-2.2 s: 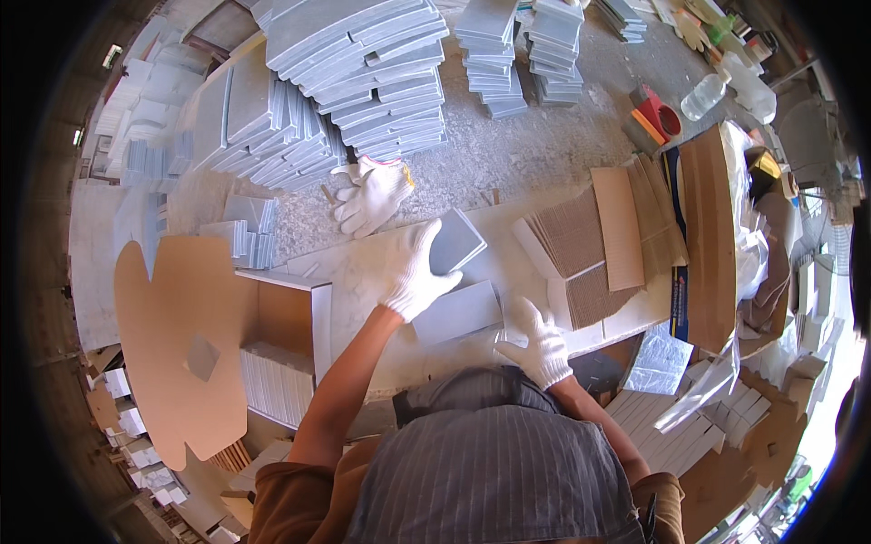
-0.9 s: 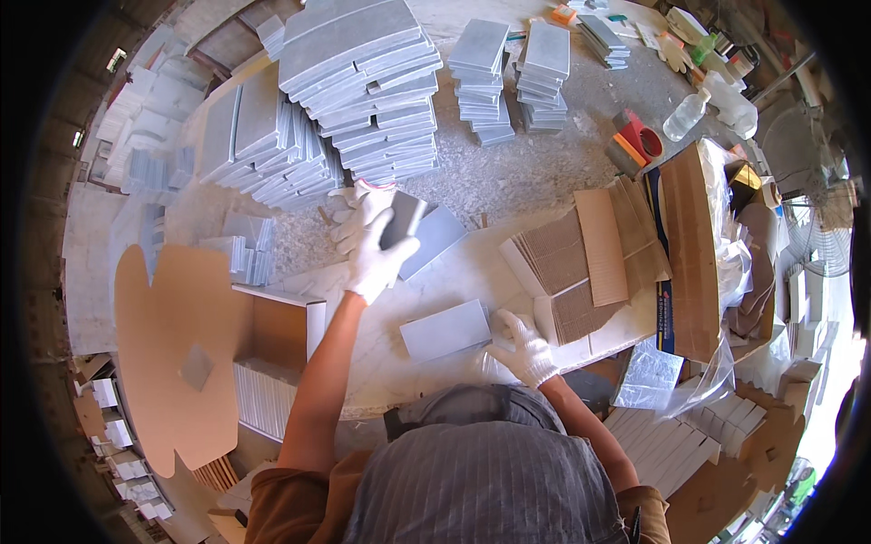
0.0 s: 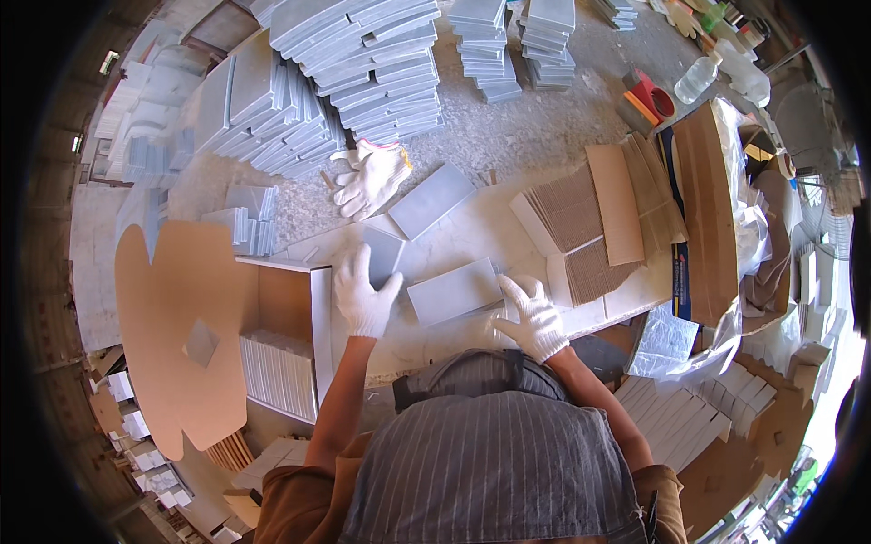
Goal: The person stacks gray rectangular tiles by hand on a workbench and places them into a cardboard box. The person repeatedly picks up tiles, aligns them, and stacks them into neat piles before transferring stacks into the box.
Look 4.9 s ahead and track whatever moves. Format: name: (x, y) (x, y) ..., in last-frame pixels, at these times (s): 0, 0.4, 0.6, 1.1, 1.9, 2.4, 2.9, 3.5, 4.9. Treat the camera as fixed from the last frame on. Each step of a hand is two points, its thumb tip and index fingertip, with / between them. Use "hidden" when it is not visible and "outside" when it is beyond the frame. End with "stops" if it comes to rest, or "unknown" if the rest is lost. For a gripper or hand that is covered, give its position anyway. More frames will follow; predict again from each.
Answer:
gray rectangular tile: (377, 258) (459, 291) stops
clear plastic sheet: hidden hidden hidden (476, 333) (466, 337) (469, 339) (465, 338) (457, 365) (442, 241)
left hand: (397, 278)/(366, 247) (463, 317)/(465, 278) (462, 313)/(468, 271) (465, 317)/(479, 275) (438, 336)/(421, 328) (437, 339)/(419, 336) (430, 331)/(427, 337) (452, 345)/(471, 353) (424, 280)/(419, 279)
right hand: (497, 324)/(504, 278) (511, 322)/(509, 314) (511, 322)/(511, 314) (513, 324)/(513, 315) (493, 329)/(518, 304) (499, 332)/(516, 319) (496, 331)/(510, 330) (516, 341)/(500, 332) (479, 251)/(487, 250)

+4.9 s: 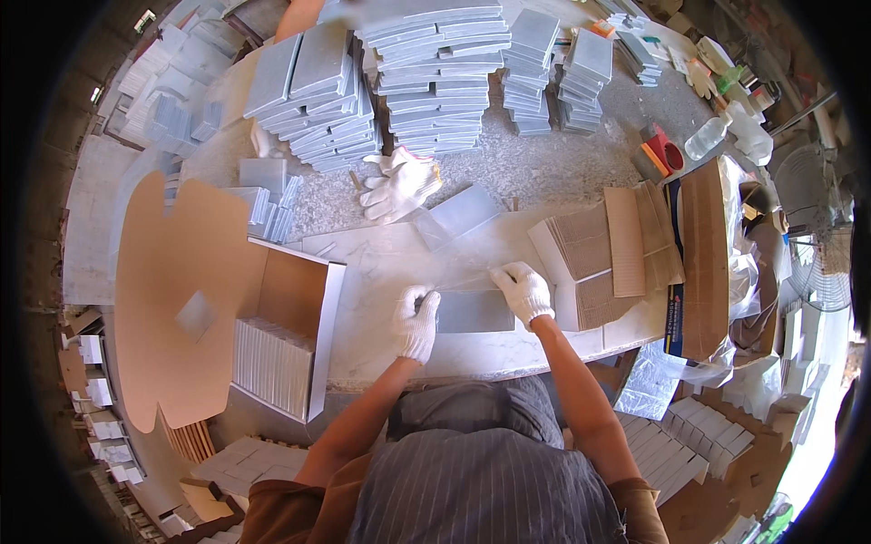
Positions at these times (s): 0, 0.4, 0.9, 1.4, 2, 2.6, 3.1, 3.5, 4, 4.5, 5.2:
gray rectangular tile: (532, 33) (532, 33) (523, 33) (568, 28) (476, 316) (472, 313) (472, 313) (472, 313) (472, 313) (472, 313) hidden
gray rectangular tile: hidden hidden hidden hidden (528, 40) (528, 40) (528, 40) (528, 40) (528, 40) (521, 43) (481, 312)
clear plastic sheet: (460, 258) (465, 250) (460, 275) (469, 274) (460, 273) (442, 248) (455, 246) (473, 333) (459, 341) (449, 344) (461, 354)
left hand: (436, 295)/(431, 293) (443, 267)/(426, 253) (540, 52)/(501, 12) (578, 61)/(544, 11) (467, 341)/(481, 298) (462, 337)/(442, 293) (443, 268)/(436, 247) (432, 348)/(427, 346) (553, 149)/(546, 113) (540, 57)/(502, 26) (463, 341)/(484, 288)
right hand: (494, 272)/(499, 273) (491, 275)/(497, 276) (482, 282)/(486, 290) (484, 283)/(487, 289) (494, 264)/(496, 268) (483, 241)/(483, 231) (482, 260)/(473, 243) (488, 379)/(479, 373) (472, 377)/(461, 370) (468, 366)/(460, 366) (468, 371)/(458, 365)

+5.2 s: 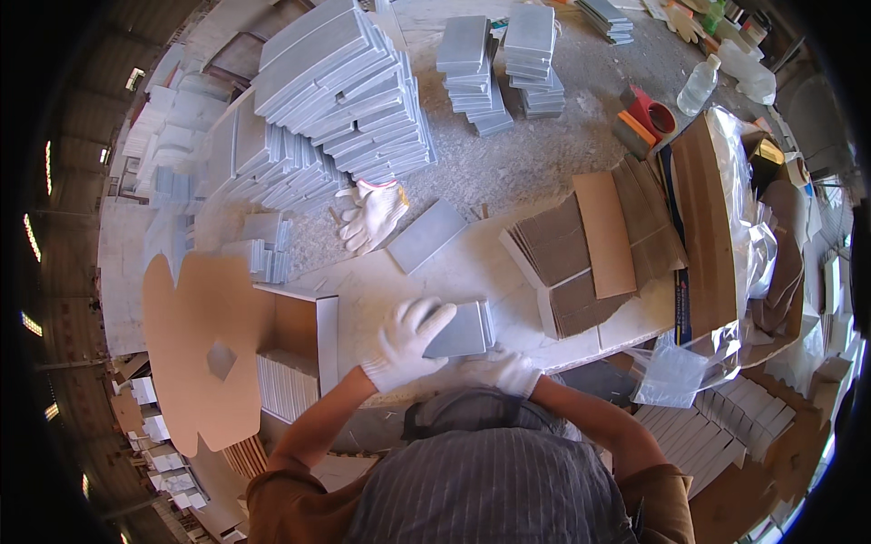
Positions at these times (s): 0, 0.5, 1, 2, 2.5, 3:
clear plastic sheet: (460, 362) (465, 356) (438, 273) (459, 314) stops
left hand: (442, 357)/(451, 306) (458, 351)/(466, 304) (437, 319)/(427, 301) (256, 223)/(238, 229) (255, 233)/(234, 248) (240, 254)/(236, 268)
right hand: (469, 377)/(461, 372) (482, 378)/(465, 371) (455, 270)/(468, 267) (489, 288)/(494, 298) (490, 293)/(491, 297) (485, 294)/(485, 299)

